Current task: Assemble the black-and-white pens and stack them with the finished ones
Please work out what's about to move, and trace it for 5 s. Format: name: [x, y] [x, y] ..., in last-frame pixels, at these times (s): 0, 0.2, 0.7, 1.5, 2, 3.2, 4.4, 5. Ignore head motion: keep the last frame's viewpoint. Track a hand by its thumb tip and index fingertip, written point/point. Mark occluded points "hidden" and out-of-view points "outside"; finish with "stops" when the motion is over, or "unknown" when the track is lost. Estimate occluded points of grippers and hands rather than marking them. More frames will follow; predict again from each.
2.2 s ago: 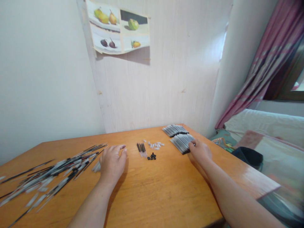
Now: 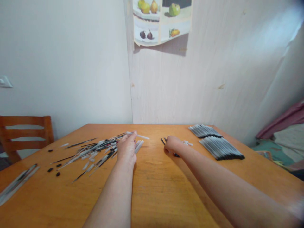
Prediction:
translucent pen barrel: [138, 136] [139, 137] [142, 133] [150, 143] [159, 148] [163, 152] [166, 154] [166, 154]
black ink refill: hidden hidden [163, 132] [164, 141] [164, 147] hidden hidden hidden
left hand: [138, 132]/[136, 135] [139, 132]/[137, 135] [146, 136]/[147, 133] [152, 145]/[156, 144] [160, 152]/[165, 151] [162, 156]/[168, 155] [164, 157]/[170, 157] [165, 156]/[171, 157]
right hand: [168, 153]/[168, 150] [167, 152]/[167, 148] [167, 137]/[167, 141] [174, 140]/[173, 141] [172, 136]/[173, 140] [181, 155]/[180, 157] [177, 157]/[173, 156] [174, 153]/[176, 161]

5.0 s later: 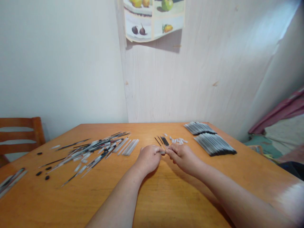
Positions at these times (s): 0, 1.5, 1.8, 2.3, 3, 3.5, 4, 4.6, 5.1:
translucent pen barrel: [161, 152] [161, 151] [161, 151] [163, 149] [159, 143] [154, 138] [149, 138] [154, 141] [156, 142]
small black end plug: hidden hidden hidden [172, 146] [165, 135] [157, 131] [140, 131] [143, 133] [145, 134]
left hand: [160, 154]/[166, 156] [159, 154]/[165, 155] [159, 154]/[165, 156] [164, 153]/[166, 155] [161, 147]/[162, 147] [157, 142]/[158, 141] [153, 137]/[152, 141] [157, 139]/[156, 142] [160, 141]/[159, 144]
right hand: [168, 151]/[171, 159] [167, 151]/[170, 157] [167, 151]/[170, 156] [173, 146]/[176, 152] [188, 139]/[187, 143] [182, 146]/[182, 148] [174, 150]/[172, 149] [167, 153]/[167, 154] [167, 151]/[169, 153]

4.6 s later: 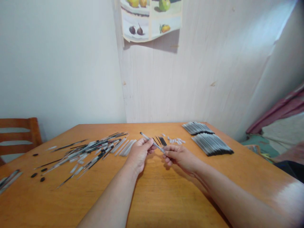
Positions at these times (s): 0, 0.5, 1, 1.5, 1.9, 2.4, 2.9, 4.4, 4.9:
translucent pen barrel: [151, 141] [153, 142] [156, 142] [171, 143] [215, 142] [214, 141] hidden hidden hidden
small black end plug: [141, 133] [142, 134] [151, 132] hidden hidden hidden hidden hidden hidden
left hand: [154, 139]/[154, 142] [157, 142]/[156, 144] [160, 143]/[161, 143] [164, 150]/[166, 141] [154, 143]/[155, 139] [148, 141]/[147, 139] [126, 138]/[126, 136] [129, 152]/[129, 151] [130, 148]/[130, 149]
right hand: [164, 153]/[164, 154] [164, 152]/[166, 153] [169, 146]/[171, 153] [181, 143]/[184, 150] [223, 139]/[222, 142] [221, 145]/[221, 148] [212, 140]/[209, 140] [162, 151]/[161, 148] [160, 149]/[161, 148]

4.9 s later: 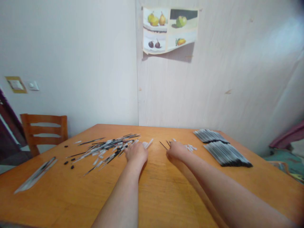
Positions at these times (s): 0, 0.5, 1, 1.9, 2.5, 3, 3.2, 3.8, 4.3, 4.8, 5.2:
translucent pen barrel: [148, 144] [152, 139] [157, 138] [161, 148] [163, 149] [166, 153] [166, 151] [164, 147] [164, 147] [169, 152] [170, 154]
black ink refill: hidden [175, 138] [182, 140] [180, 148] [180, 149] [180, 151] [175, 151] hidden hidden hidden hidden
left hand: [143, 149]/[143, 150] [152, 139]/[152, 137] [159, 140]/[161, 137] [162, 151]/[168, 148] [164, 153]/[171, 153] [166, 156]/[172, 157] [167, 155]/[173, 156] [165, 151]/[170, 148] [166, 152]/[170, 148] [169, 156]/[175, 155] [169, 158]/[175, 160]
right hand: [171, 153]/[171, 152] [180, 144]/[178, 142] [195, 140]/[197, 137] [196, 144]/[196, 141] [195, 144]/[195, 141] [190, 144]/[192, 145] [189, 141]/[191, 146] [191, 158]/[190, 158] [192, 160]/[190, 160] [182, 154]/[181, 152] [179, 157]/[176, 156]

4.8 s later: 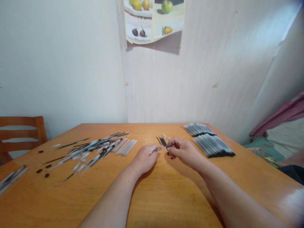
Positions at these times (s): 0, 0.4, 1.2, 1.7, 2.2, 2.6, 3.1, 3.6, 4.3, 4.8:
translucent pen barrel: [157, 149] [158, 151] [159, 152] [159, 152] [160, 152] [160, 151] [162, 149] [163, 149] [153, 142] [151, 138]
small black end plug: [167, 148] [164, 150] [163, 152] hidden hidden hidden hidden hidden [158, 135] [153, 131]
left hand: [157, 154]/[163, 152] [158, 155]/[164, 156] [159, 157]/[163, 161] [158, 156]/[164, 159] [158, 156]/[164, 158] [158, 155]/[164, 159] [162, 153]/[163, 158] [162, 152]/[161, 158] [156, 146]/[156, 145] [153, 143]/[153, 141]
right hand: [169, 151]/[168, 149] [167, 153]/[164, 153] [164, 153]/[164, 155] [163, 151]/[166, 155] [164, 148]/[167, 156] [163, 149]/[167, 157] [168, 145]/[171, 152] [170, 141]/[172, 150] [187, 137]/[188, 142] [181, 145]/[181, 147]

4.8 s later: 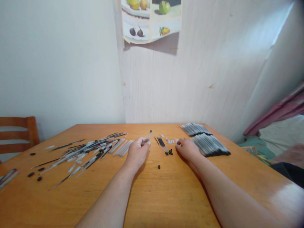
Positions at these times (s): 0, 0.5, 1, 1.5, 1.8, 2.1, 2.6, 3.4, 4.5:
translucent pen barrel: [149, 138] [145, 141] [142, 139] [145, 140] [146, 140] [147, 140] [150, 136] [175, 132] [209, 144]
small black end plug: [151, 132] [141, 129] [130, 133] [132, 134] [134, 135] [134, 136] [149, 130] hidden hidden
translucent pen cap: hidden hidden [161, 146] [160, 146] [159, 145] [159, 145] [162, 138] [165, 129] hidden
left hand: [151, 143]/[150, 142] [148, 139]/[146, 140] [146, 136]/[143, 138] [148, 137]/[145, 139] [150, 139]/[147, 140] [150, 139]/[147, 140] [155, 141]/[155, 138] [157, 147]/[158, 139] [145, 143]/[144, 142]
right hand: [178, 145]/[179, 147] [180, 149]/[179, 151] [162, 146]/[165, 147] [162, 145]/[164, 147] [161, 144]/[164, 146] [161, 143]/[165, 146] [165, 140]/[166, 147] [185, 136]/[185, 140] [215, 149]/[217, 153]

